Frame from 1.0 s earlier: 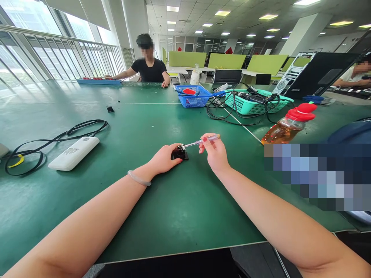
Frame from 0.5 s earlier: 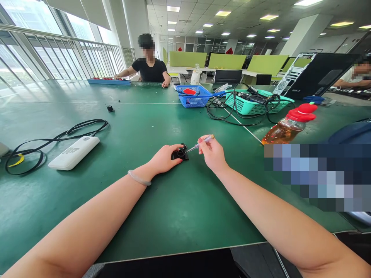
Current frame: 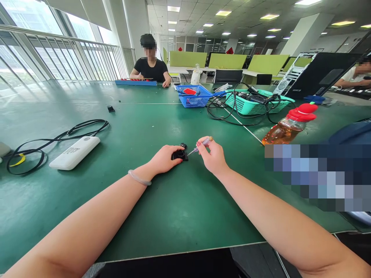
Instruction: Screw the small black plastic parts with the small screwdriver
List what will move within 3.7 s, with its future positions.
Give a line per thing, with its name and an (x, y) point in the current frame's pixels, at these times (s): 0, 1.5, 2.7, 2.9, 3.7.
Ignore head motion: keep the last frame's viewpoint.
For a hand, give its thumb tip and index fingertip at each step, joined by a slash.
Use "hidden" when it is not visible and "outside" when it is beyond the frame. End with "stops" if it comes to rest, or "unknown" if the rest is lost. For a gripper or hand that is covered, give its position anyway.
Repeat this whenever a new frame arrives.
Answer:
left hand: (181, 160)/(185, 149) (182, 160)/(185, 150) (180, 153)/(180, 150) (179, 155)/(177, 150) (186, 162)/(186, 158)
right hand: (197, 142)/(197, 147) (192, 150)/(191, 153) (197, 141)/(197, 143) (198, 140)/(197, 143) (202, 142)/(201, 148)

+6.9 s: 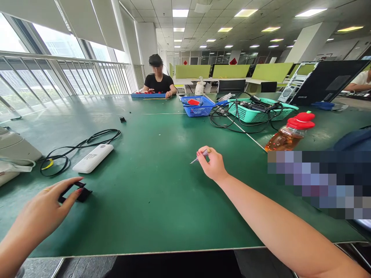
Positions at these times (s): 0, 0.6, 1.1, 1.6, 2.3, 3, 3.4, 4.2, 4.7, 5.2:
small silver screwdriver: (201, 156) (201, 156) (200, 156) (200, 155) (190, 169) (196, 161) (198, 154) (203, 153) (199, 155) (200, 156)
black plastic housing: (77, 193) (83, 192) (111, 189) (181, 160) stops
left hand: (78, 189)/(80, 178) (89, 189)/(90, 183) (114, 190)/(117, 184) (180, 162)/(186, 155) (181, 165)/(184, 153) stops
right hand: (199, 153)/(199, 158) (198, 153)/(199, 158) (198, 153)/(199, 159) (199, 153)/(197, 157) (187, 169)/(184, 170) (193, 160)/(191, 164) (198, 149)/(197, 155) (203, 149)/(200, 155) (196, 151)/(195, 158) (196, 153)/(196, 160)

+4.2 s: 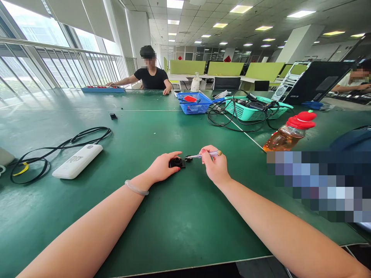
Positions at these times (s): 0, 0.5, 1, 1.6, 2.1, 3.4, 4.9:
small silver screwdriver: (204, 155) (199, 157) (200, 159) (192, 169) (196, 162) (207, 155) (186, 158)
black plastic housing: (177, 163) (177, 164) (177, 163) (177, 163) (177, 163) (177, 163) (176, 176)
left hand: (179, 169)/(182, 153) (179, 169)/(183, 154) (179, 169)/(183, 155) (181, 168)/(184, 156) (182, 166)/(185, 156) (182, 167)/(185, 157) (182, 181)/(180, 176)
right hand: (204, 151)/(201, 157) (196, 153)/(195, 161) (197, 156)/(196, 163) (185, 170)/(186, 173) (191, 160)/(190, 165) (206, 148)/(204, 158) (182, 161)/(183, 159)

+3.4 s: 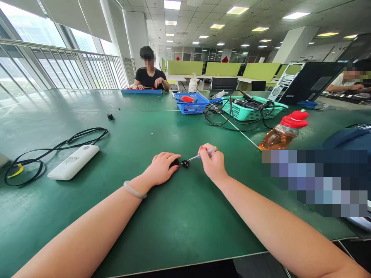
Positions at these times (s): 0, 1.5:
small silver screwdriver: (203, 154) (183, 158)
black plastic housing: (174, 163) (172, 176)
left hand: (178, 166)/(181, 157) (178, 180)/(177, 175)
right hand: (201, 147)/(200, 157) (179, 160)/(179, 159)

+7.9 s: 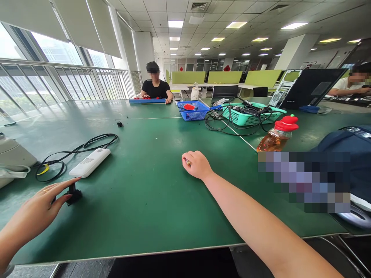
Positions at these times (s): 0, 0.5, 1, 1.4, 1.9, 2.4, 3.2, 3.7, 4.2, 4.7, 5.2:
small silver screwdriver: (187, 161) (187, 161) (182, 164) (189, 159) (188, 169) (186, 168) (183, 174) (185, 177) (186, 174) (186, 173) (186, 171)
black plastic housing: (73, 195) (76, 193) (116, 179) (175, 159) stops
left hand: (70, 192)/(76, 178) (81, 193)/(90, 181) (120, 181)/(123, 176) (176, 161)/(179, 158) (178, 163)/(181, 153) (178, 163)/(180, 155) stops
right hand: (185, 158)/(184, 161) (185, 158)/(184, 161) (180, 163)/(180, 165) (188, 159)/(186, 161) (185, 169)/(184, 170) (184, 168)/(182, 170) (180, 174)/(181, 175) (178, 180)/(184, 178) (178, 173)/(185, 176) (179, 172)/(185, 175) (179, 170)/(185, 174)

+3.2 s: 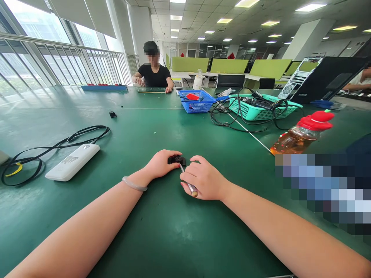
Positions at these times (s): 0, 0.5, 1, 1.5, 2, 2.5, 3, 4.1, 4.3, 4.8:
small silver screwdriver: (188, 181) (189, 184) (190, 181) (191, 180) (191, 178) (193, 174) (193, 169) (202, 157) (202, 158) (203, 164)
small round black plastic insert: hidden hidden hidden hidden hidden hidden (182, 152) (187, 158) stops
left hand: (180, 164)/(182, 155) (180, 164)/(182, 155) (180, 165)/(182, 156) (180, 165)/(182, 155) (181, 165)/(182, 155) (181, 165)/(182, 155) (181, 165)/(182, 153) (183, 169)/(185, 157) stops
right hand: (184, 181)/(185, 181) (181, 188)/(188, 185) (181, 180)/(189, 182) (182, 179)/(190, 181) (183, 177)/(190, 180) (184, 172)/(190, 176) (185, 169)/(189, 171) (195, 153)/(195, 162) (194, 153)/(194, 163) (193, 161)/(196, 172)

